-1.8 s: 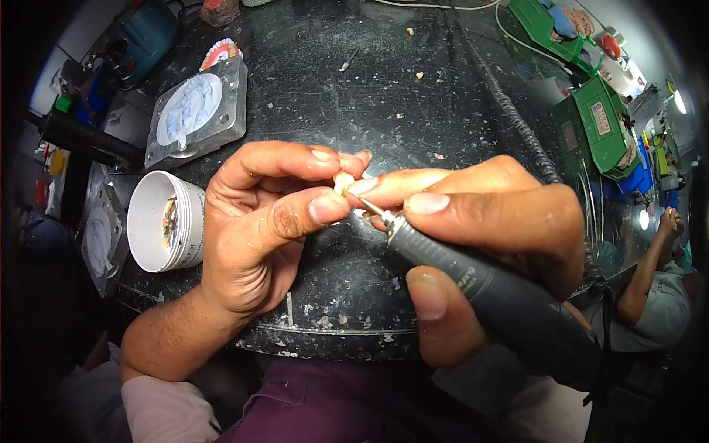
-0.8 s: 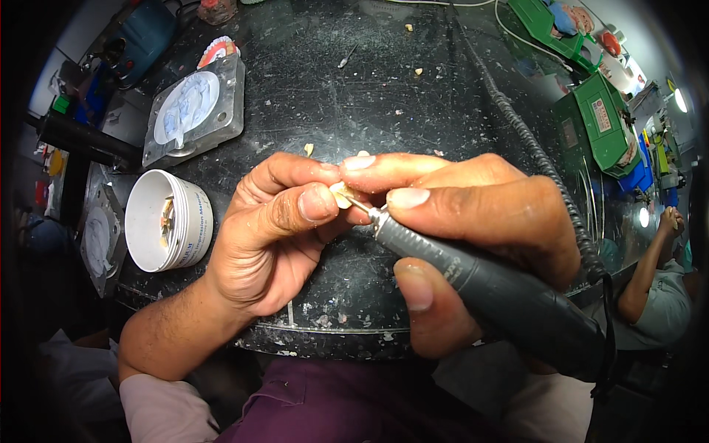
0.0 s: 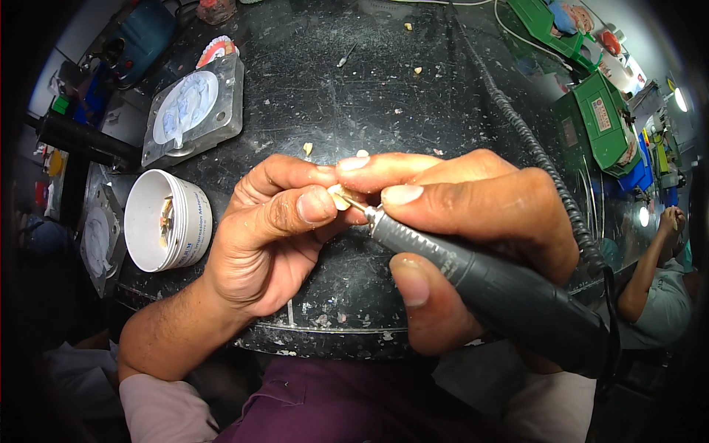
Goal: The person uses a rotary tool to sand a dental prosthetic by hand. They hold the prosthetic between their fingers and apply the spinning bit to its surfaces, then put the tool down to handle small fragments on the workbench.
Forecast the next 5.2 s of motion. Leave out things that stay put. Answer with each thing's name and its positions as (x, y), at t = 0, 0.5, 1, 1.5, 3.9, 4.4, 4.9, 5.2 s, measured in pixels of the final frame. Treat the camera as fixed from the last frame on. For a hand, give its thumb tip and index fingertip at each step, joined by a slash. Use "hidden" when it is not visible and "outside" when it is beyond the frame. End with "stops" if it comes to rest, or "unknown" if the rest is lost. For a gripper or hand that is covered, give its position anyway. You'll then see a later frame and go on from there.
dark gray rotary tool: (487, 288) (489, 288) (491, 293) (494, 295) (495, 301) stops
right hand: (360, 272)/(398, 210) (355, 278)/(397, 200) (359, 281)/(399, 210) (362, 282)/(395, 209) (368, 272)/(398, 218) (370, 274)/(399, 214) (385, 266)/(400, 205) (388, 259)/(390, 202)

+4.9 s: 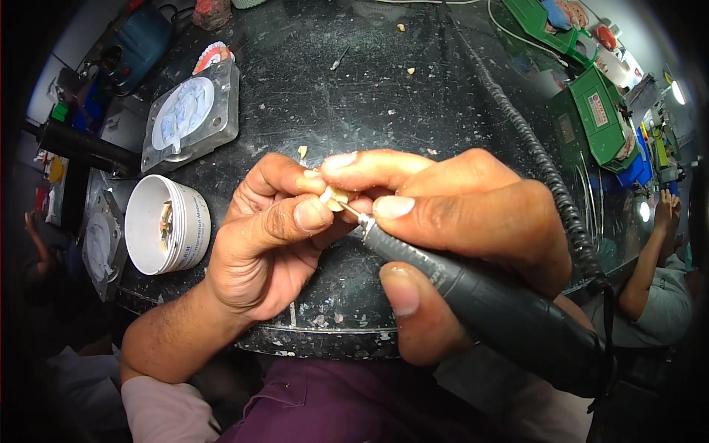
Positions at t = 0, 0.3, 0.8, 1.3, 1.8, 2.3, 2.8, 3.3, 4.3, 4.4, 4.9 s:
right hand: (376, 265)/(387, 205) (380, 259)/(376, 202) (384, 254)/(382, 203) (372, 263)/(381, 198) (378, 258)/(387, 198) (373, 261)/(380, 211) (377, 256)/(379, 199) (370, 253)/(375, 205) (361, 260)/(386, 214) (359, 263)/(382, 212) (358, 267)/(381, 220)

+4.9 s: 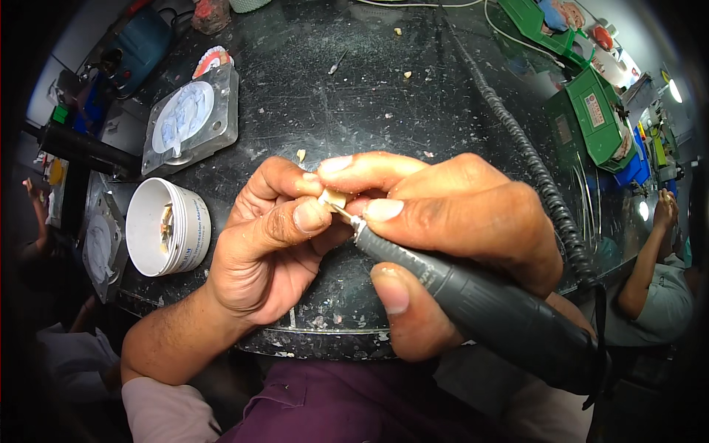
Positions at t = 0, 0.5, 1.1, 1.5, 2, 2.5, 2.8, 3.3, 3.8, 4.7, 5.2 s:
small ivory dental prosthetic: (332, 199) (331, 198) (332, 199) (332, 199) (331, 198) (332, 198) (332, 198) (331, 199) (330, 190) (329, 174) (334, 181)
dark gray rotary tool: (477, 300) (478, 294) (478, 298) (478, 296) (478, 300) (477, 302) (477, 300) (479, 301) (477, 302) (487, 269) (475, 269)
right hand: (355, 267)/(375, 220) (346, 265)/(385, 215) (344, 266)/(385, 220) (350, 255)/(389, 222) (355, 253)/(388, 221) (359, 252)/(391, 223) (358, 256)/(386, 222) (356, 256)/(390, 221) (353, 259)/(388, 219) (376, 226)/(402, 170) (382, 228)/(402, 178)

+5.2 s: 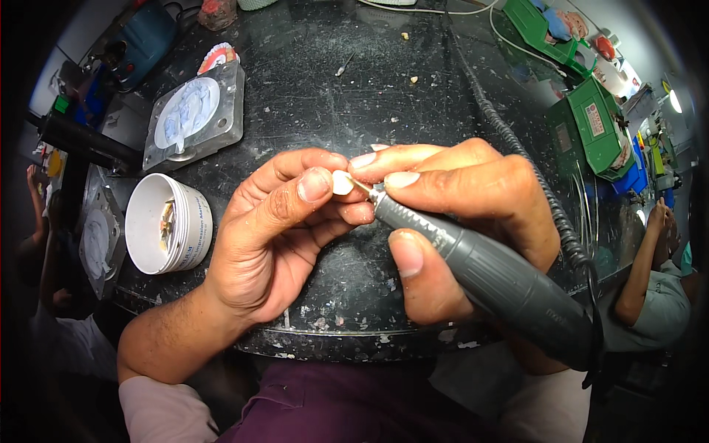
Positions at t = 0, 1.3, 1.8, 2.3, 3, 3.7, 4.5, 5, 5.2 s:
small ivory dental prosthetic: (342, 183) (341, 178) (334, 175) (335, 171) (332, 187) (334, 176) (327, 185) stops
dark gray rotary tool: (482, 271) (482, 296) (486, 279) (489, 262) (493, 268) (483, 284) (449, 261) (452, 260) (455, 263)
left hand: (293, 171)/(331, 149) (301, 169)/(327, 147) (318, 184)/(339, 141) (305, 178)/(335, 134) (284, 197)/(320, 146) (297, 178)/(325, 146) (287, 164)/(319, 147) stops
right hand: (392, 231)/(414, 182) (390, 266)/(422, 201) unknown

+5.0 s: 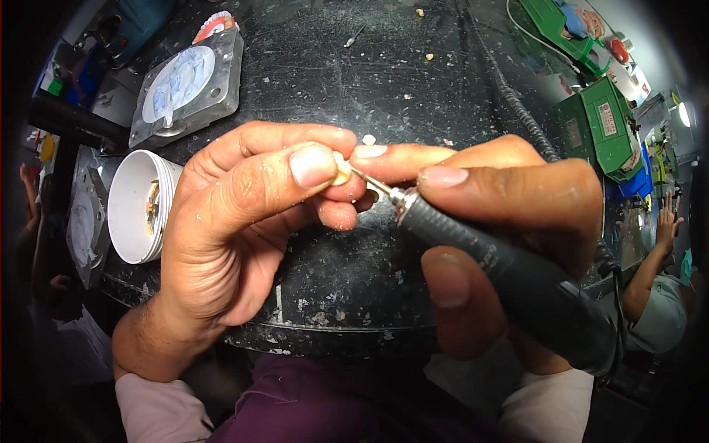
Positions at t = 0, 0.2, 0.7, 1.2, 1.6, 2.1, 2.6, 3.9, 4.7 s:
dark gray rotary tool: (506, 269) (509, 272) (521, 273) (514, 272) (516, 271) (515, 269) (511, 270) stops
left hand: (292, 141)/(331, 122) (295, 140)/(333, 120) (298, 144)/(336, 123) (298, 143)/(331, 121) (298, 148)/(332, 123) (300, 144)/(333, 124) (299, 148)/(332, 127) (298, 148)/(328, 132) (296, 152)/(330, 137)
right hand: (429, 263)/(453, 168) (422, 270)/(451, 170) (453, 272)/(468, 170) (432, 279)/(456, 179) (439, 261)/(456, 174) (438, 262)/(454, 173) (428, 274)/(454, 191) (396, 285)/(440, 174) (397, 265)/(433, 174)

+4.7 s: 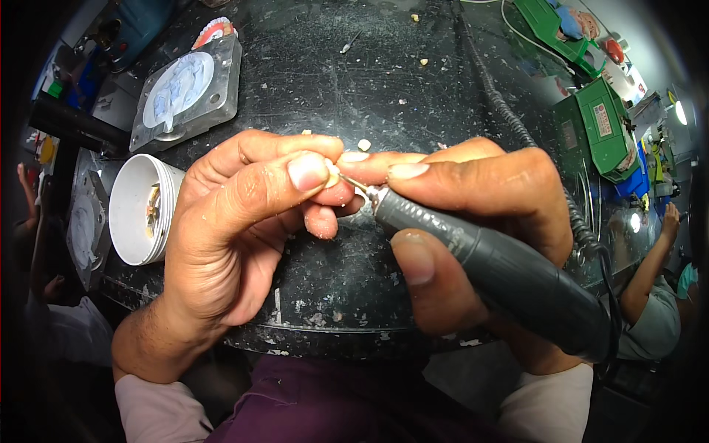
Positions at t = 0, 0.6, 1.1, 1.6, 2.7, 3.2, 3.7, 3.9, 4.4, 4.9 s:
small ivory dental prosthetic: (331, 174) (339, 169) (336, 167) (337, 167) (343, 165) (347, 150) (350, 153) (344, 146) (345, 153) (347, 154)
dark gray rotary tool: (493, 262) (498, 258) (494, 251) (500, 248) (505, 253) (499, 268) (499, 269) (500, 280) (495, 289) (517, 292)
left hand: (292, 156)/(325, 141) (303, 156)/(337, 132) (302, 151)/(333, 134) (302, 150)/(331, 138) (305, 151)/(334, 138) (315, 159)/(341, 128) (317, 159)/(334, 122) (310, 161)/(328, 134) (305, 168)/(326, 132) (282, 164)/(335, 95)
right hand: (388, 261)/(421, 174) (391, 245)/(422, 170) (387, 243)/(420, 165) (389, 244)/(429, 157) (412, 252)/(438, 159) (419, 256)/(458, 163) (381, 234)/(430, 159) (374, 250)/(429, 183) (378, 250)/(441, 186) (387, 238)/(440, 184)

